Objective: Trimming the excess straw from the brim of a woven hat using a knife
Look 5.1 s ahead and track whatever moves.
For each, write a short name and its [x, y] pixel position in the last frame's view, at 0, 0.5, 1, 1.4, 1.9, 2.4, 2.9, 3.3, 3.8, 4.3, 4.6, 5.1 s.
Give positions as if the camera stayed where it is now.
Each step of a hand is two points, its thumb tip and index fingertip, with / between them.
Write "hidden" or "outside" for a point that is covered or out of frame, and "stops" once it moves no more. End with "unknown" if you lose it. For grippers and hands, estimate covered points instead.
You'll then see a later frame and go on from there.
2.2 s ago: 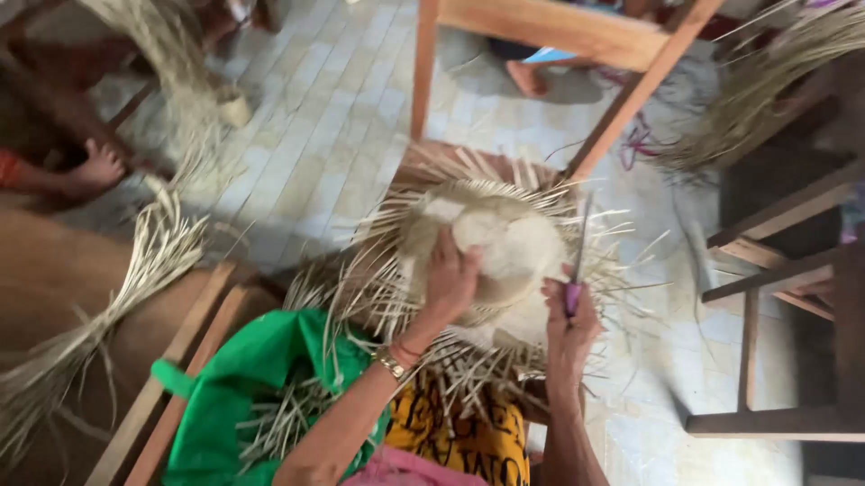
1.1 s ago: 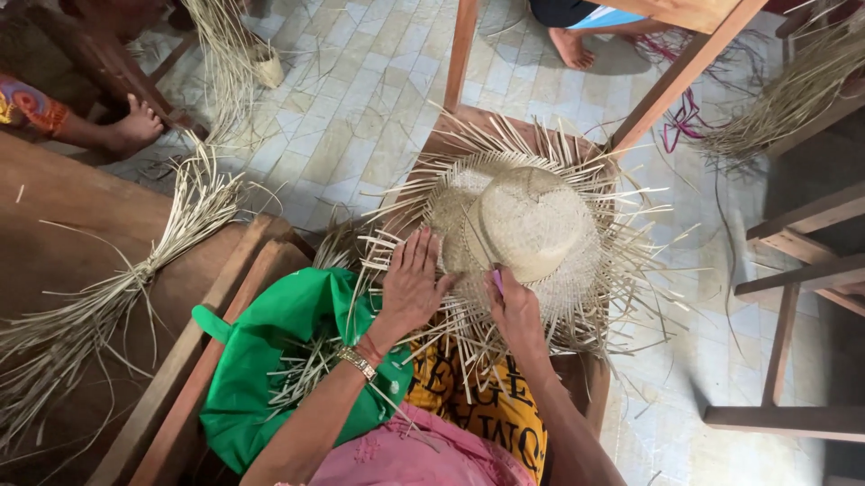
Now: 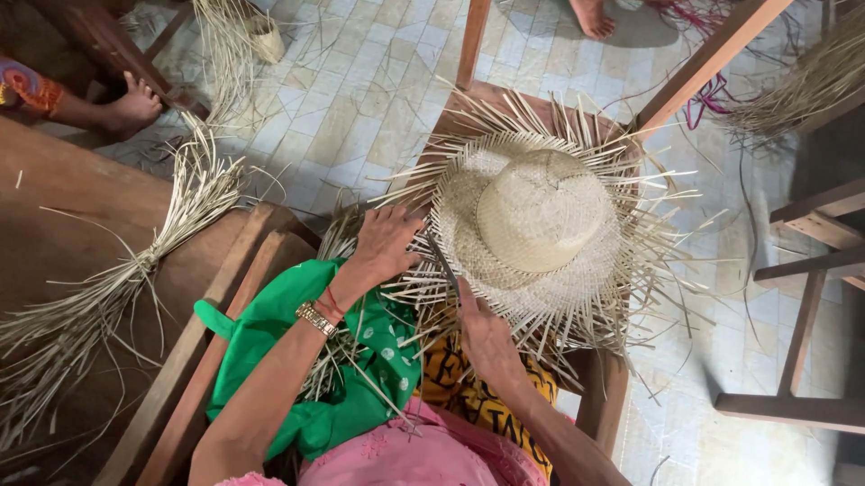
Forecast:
left hand: [419, 254]/[418, 227] [420, 254]/[411, 239] [412, 249]/[409, 245] [414, 252]/[410, 249] [426, 228]/[416, 246] [431, 242]/[412, 250] [427, 235]/[420, 244] [428, 235]/[426, 240] [430, 234]/[427, 241] [431, 248]/[422, 236] [432, 248]/[419, 237] [423, 237]/[412, 243]

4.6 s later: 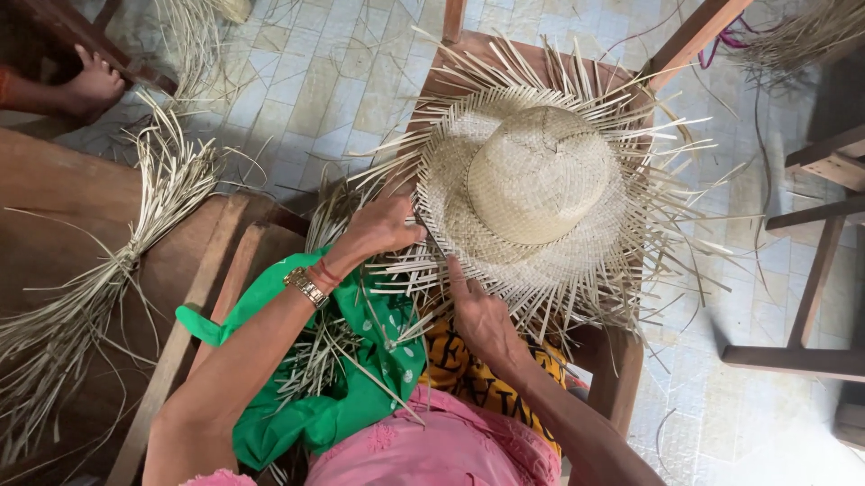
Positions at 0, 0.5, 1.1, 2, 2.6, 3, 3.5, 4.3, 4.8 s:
knife with purple handle: [434, 244] [432, 243] [433, 242] [438, 237] [429, 237] [426, 239] [422, 239] stops
left hand: [423, 230]/[409, 217] [413, 217]/[402, 225] [411, 223]/[406, 230] [407, 212]/[406, 217] [404, 213]/[396, 225] [406, 215]/[393, 226] [406, 216]/[395, 225] [393, 222]/[391, 221] [391, 223]/[385, 225]
right hand: [463, 295]/[451, 258] [464, 294]/[449, 256] [464, 292]/[448, 253] [472, 283]/[457, 250] [462, 286]/[448, 254] [458, 297]/[440, 253] [450, 290]/[436, 250] [447, 290]/[437, 253] [442, 285]/[432, 246]

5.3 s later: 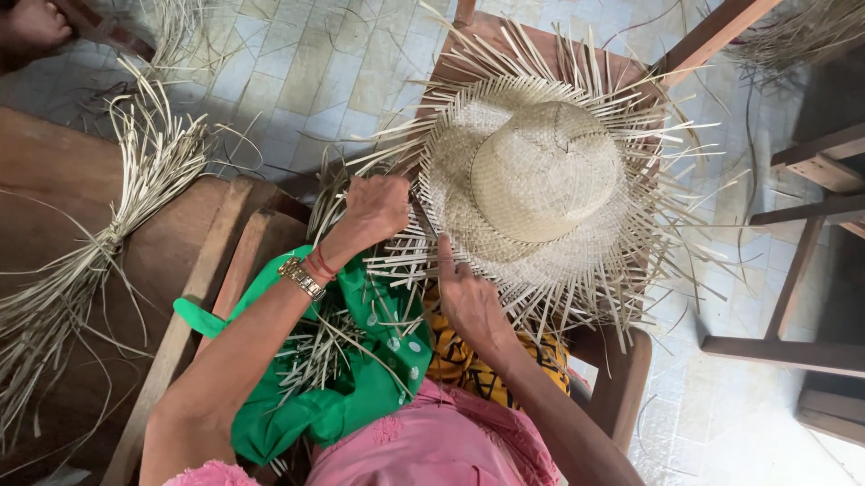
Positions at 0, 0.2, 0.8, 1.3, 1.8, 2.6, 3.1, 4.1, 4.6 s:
woven straw hat: [526, 181] [524, 179] [537, 206] [531, 199] [528, 199] [528, 192] [527, 188] [530, 190] [534, 194]
knife with purple handle: [427, 227] [427, 227] [432, 233] [447, 240] [441, 258] [441, 254] stops
left hand: [405, 206]/[394, 216] [405, 210]/[396, 213] [388, 262]/[378, 265] [415, 248]/[412, 229] [414, 247]/[408, 219] [404, 226]/[393, 235] [410, 237]/[408, 235] [415, 243]/[414, 254] [340, 340]/[333, 351]
right hand: [452, 284]/[444, 240] [450, 282]/[441, 238] [458, 284]/[447, 244] [471, 285]/[464, 250] [466, 308]/[458, 272] [476, 306]/[462, 267] [479, 305]/[460, 265] stops

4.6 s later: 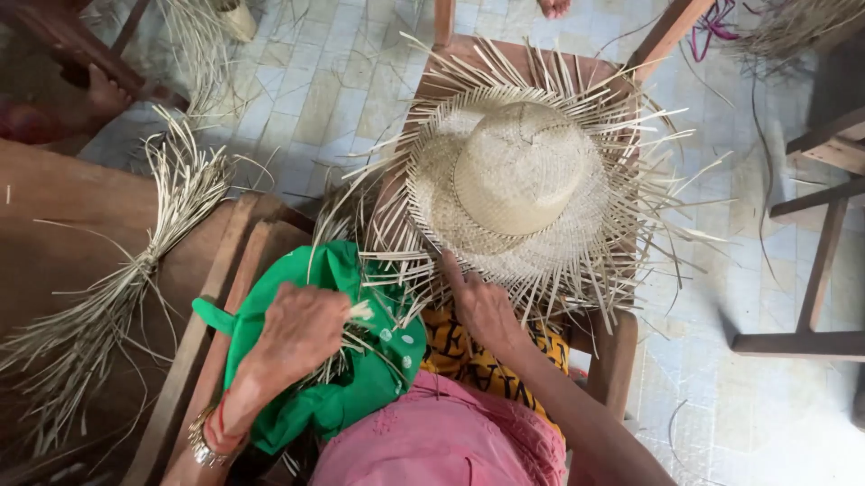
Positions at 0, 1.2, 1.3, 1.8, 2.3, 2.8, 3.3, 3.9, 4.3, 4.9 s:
woven straw hat: [510, 184] [512, 182] [510, 181] [508, 179] [501, 177] [503, 185] [503, 185] [511, 190] [527, 201] [526, 198]
knife with purple handle: [431, 243] [460, 258] [457, 262] [453, 264] [451, 271] [454, 277] [499, 248] [543, 246] [543, 243] [461, 249]
left hand: [334, 322]/[327, 331] [427, 249]/[416, 264] [427, 250]/[416, 264] [428, 252]/[418, 271] [411, 239]/[416, 262] [436, 277]/[440, 287] [409, 298]/[389, 276] [565, 209]/[530, 120] [545, 227]/[550, 132] [413, 232]/[399, 226]
right hand: [472, 289]/[447, 255] [490, 295]/[477, 267] [489, 299]/[472, 272] [495, 302]/[472, 270] [488, 306]/[465, 276] [478, 301]/[459, 275] [509, 285]/[511, 260] [543, 285]/[547, 263] [548, 281]/[548, 254] [481, 294]/[478, 261]

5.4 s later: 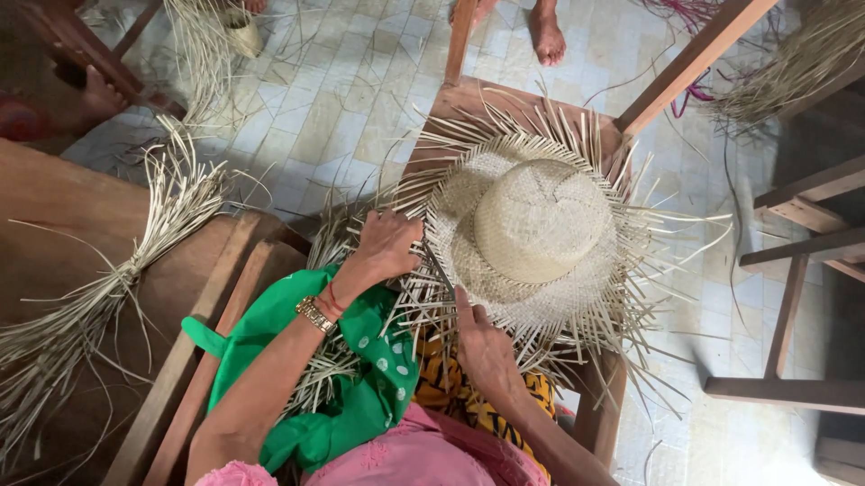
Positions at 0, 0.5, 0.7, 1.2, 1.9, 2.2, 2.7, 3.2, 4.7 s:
knife with purple handle: [443, 275] [442, 274] [442, 274] [440, 272] [436, 280] [438, 291] [438, 282] [455, 281] [443, 298]
left hand: [414, 259]/[411, 245] [424, 247]/[409, 251] [425, 242]/[410, 250] [417, 244]/[405, 256] [420, 270]/[421, 260] [437, 265]/[430, 282] [398, 303]/[399, 296] [430, 297]/[419, 264] [420, 271]/[406, 285]
right hand: [472, 331]/[461, 288] [469, 337]/[457, 287] [467, 335]/[455, 289] [463, 331]/[452, 288] [460, 334]/[449, 291] [458, 334]/[443, 292] [465, 334]/[453, 292] [480, 328]/[475, 294] [480, 353]/[463, 311]

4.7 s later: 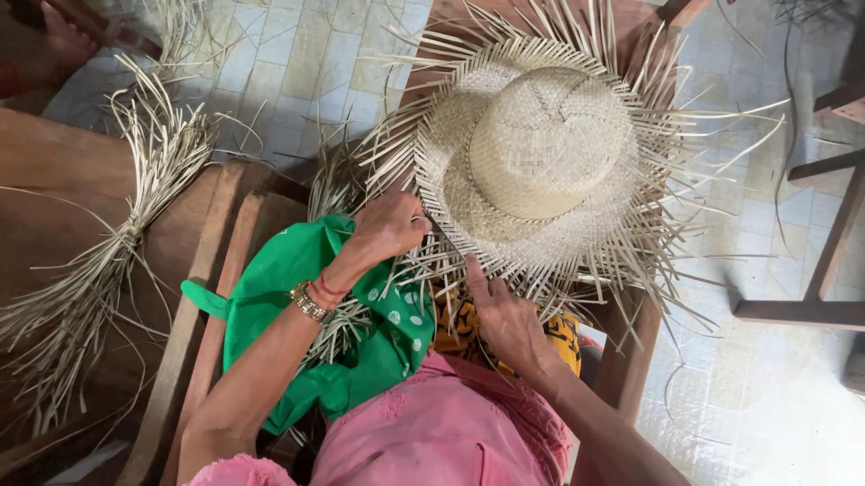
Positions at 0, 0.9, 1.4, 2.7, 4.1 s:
knife with purple handle: [450, 244] [444, 241] [446, 242] [558, 197] [433, 213]
left hand: [424, 215]/[409, 232] [414, 218]/[399, 235] [420, 218]/[405, 235] [450, 239]/[424, 214] [392, 196]/[401, 159]
right hand: [493, 301]/[472, 258] [489, 290]/[466, 250] [486, 287]/[469, 253] [563, 250]/[563, 229] [456, 270]/[447, 226]

